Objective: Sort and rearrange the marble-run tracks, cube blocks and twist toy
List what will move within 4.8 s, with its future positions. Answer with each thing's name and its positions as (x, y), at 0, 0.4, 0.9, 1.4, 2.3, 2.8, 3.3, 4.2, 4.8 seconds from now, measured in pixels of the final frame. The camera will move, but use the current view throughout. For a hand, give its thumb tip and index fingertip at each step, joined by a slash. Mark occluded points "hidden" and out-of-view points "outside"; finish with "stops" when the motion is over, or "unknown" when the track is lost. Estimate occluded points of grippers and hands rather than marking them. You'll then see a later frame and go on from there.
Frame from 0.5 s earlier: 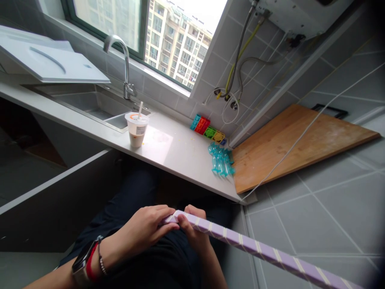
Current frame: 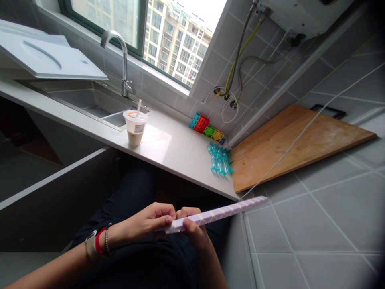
lilac snake twist toy: (218, 214) (225, 214) (228, 215) (219, 246) (226, 217) (233, 247) (249, 222) (224, 219) (183, 181)
left hand: (174, 223)/(170, 232) (174, 229)/(175, 219) (175, 223)/(175, 220) (172, 227)/(177, 212) (171, 213)/(162, 224) (174, 201)/(161, 226) (172, 213)/(167, 214) (166, 213)/(161, 230) (180, 195)/(181, 179)
right hand: (184, 223)/(184, 233) (185, 212)/(186, 227) (177, 217)/(181, 229) (173, 221)/(185, 228) (175, 221)/(176, 221) (165, 223)/(176, 223) (181, 205)/(184, 215) (169, 221)/(175, 223) (149, 221)/(150, 210)

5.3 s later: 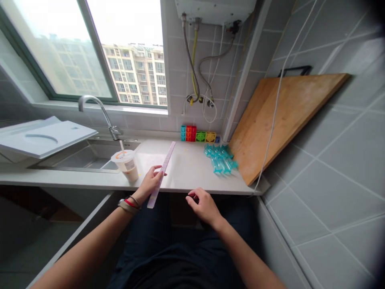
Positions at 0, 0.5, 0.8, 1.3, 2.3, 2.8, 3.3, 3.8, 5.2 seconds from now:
lilac snake twist toy: (162, 171) (160, 156) (161, 152) (157, 154) (152, 157) stops
left hand: (166, 171)/(163, 168) (163, 162)/(158, 157) (160, 159)/(157, 155) (157, 160)/(154, 158) (188, 163)/(183, 168) (189, 154)/(183, 159) (193, 158)/(187, 162) stops
right hand: (188, 198)/(188, 197) (200, 172)/(199, 177) (201, 172)/(201, 177) (201, 172)/(201, 177) (197, 170)/(197, 175) (198, 141)/(199, 145) (203, 141)/(205, 142) (196, 131)/(195, 124) (214, 137)/(216, 137)

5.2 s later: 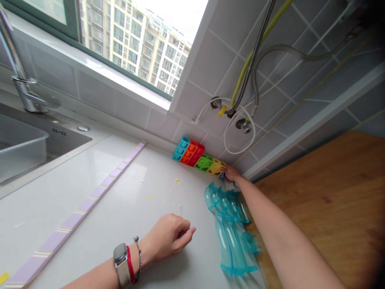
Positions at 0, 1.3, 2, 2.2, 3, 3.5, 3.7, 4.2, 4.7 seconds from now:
periwinkle blue cube block: (223, 175) (170, 168) (154, 161) stops
left hand: (193, 230)/(178, 238) (193, 234)/(179, 242) (193, 234)/(180, 243) (193, 233)/(179, 241) (193, 231)/(179, 238) (193, 228)/(178, 236) (193, 219)/(180, 229) (184, 192)/(181, 186) (179, 188)/(177, 193)
right hand: (221, 168)/(222, 169) (160, 164)/(168, 164) (201, 154)/(203, 159) (218, 162)/(218, 161) (211, 167)/(214, 163) (216, 165)/(222, 165) (224, 156)/(226, 161) (189, 193)/(195, 181) (202, 194)/(190, 198)

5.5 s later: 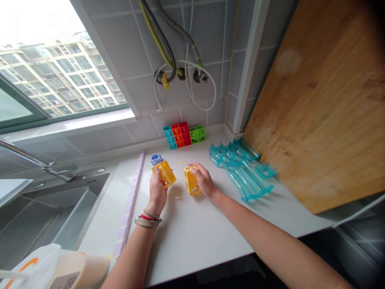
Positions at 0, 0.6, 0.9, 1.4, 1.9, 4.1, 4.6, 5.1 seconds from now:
yellow cube block: (191, 172) (200, 163) (198, 166) (205, 156) (183, 150) (161, 160) stops
yellow cube block: (194, 187) (193, 175) hidden hidden hidden (146, 206) stops
yellow cube block: (161, 169) (184, 175) (192, 181) (185, 178) (176, 187) hidden (187, 170) (201, 147)
yellow cube block: (167, 179) (183, 190) (187, 196) (184, 191) (189, 196) hidden (184, 188) (186, 188)
left hand: (159, 166)/(165, 166) (180, 172)/(187, 170) (187, 178)/(193, 175) (179, 172)/(189, 174) (183, 174)/(194, 180) unknown
right hand: (191, 167)/(188, 167) (196, 161)/(202, 159) (196, 162)/(201, 163) (208, 153)/(209, 160) (182, 150)/(186, 145) (157, 187)/(158, 174) (198, 172)/(195, 165) (205, 149)/(207, 145)

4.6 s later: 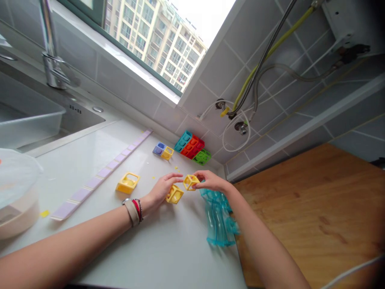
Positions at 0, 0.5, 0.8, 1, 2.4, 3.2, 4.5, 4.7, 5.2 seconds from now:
yellow cube block: (191, 182) (203, 170) stops
yellow cube block: (174, 194) (174, 195) (174, 188) (174, 186) (202, 230) stops
pair of green cube blocks: (199, 157) (199, 157) (199, 157) (199, 157) (197, 156) (197, 156) (199, 158) (203, 158) (218, 161)
left hand: (183, 180)/(184, 178) (182, 179)/(182, 184) (177, 170)/(179, 178) (175, 170)/(179, 179) (183, 183)/(182, 193) stops
right hand: (192, 188)/(190, 181) (201, 172)/(203, 170) (197, 171)/(196, 164) (182, 194)/(173, 177) (199, 155)/(201, 149) (199, 158)/(201, 150) (203, 161)/(203, 150) (208, 161)/(210, 154) (224, 165)/(228, 157)

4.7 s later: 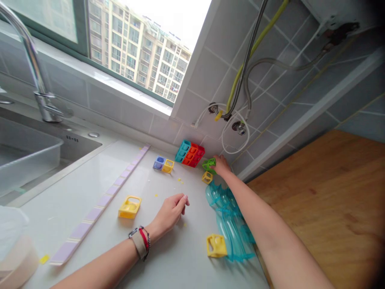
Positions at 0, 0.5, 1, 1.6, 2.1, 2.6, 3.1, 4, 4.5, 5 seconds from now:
pair of green cube blocks: (206, 165) (222, 166) (192, 205) (180, 198) (178, 194) (177, 190) (183, 196) (174, 189) (170, 185) (174, 188)
green cube block: hidden (232, 164) (209, 197) (194, 191) (198, 190) (198, 192) (191, 193) (185, 193) (184, 189) (184, 198)
green cube block: hidden (231, 173) (207, 216) (191, 208) (193, 206) (193, 206) (188, 207) (187, 207) (191, 205) (195, 204)
left hand: (188, 197)/(188, 208) (188, 196)/(188, 207) (186, 190)/(189, 187) (188, 191)/(184, 189) (178, 182)/(184, 186) (176, 178)/(182, 182) (182, 184)/(191, 187) (175, 182)/(181, 184) (169, 176)/(178, 178) (172, 179)/(182, 182)
right hand: (211, 167)/(212, 159) (228, 169)/(231, 160) (206, 194)/(207, 188) (195, 199)/(191, 193) (205, 196)/(195, 195) (202, 197)/(194, 194) (193, 197)/(191, 188) (180, 205)/(188, 189) unknown

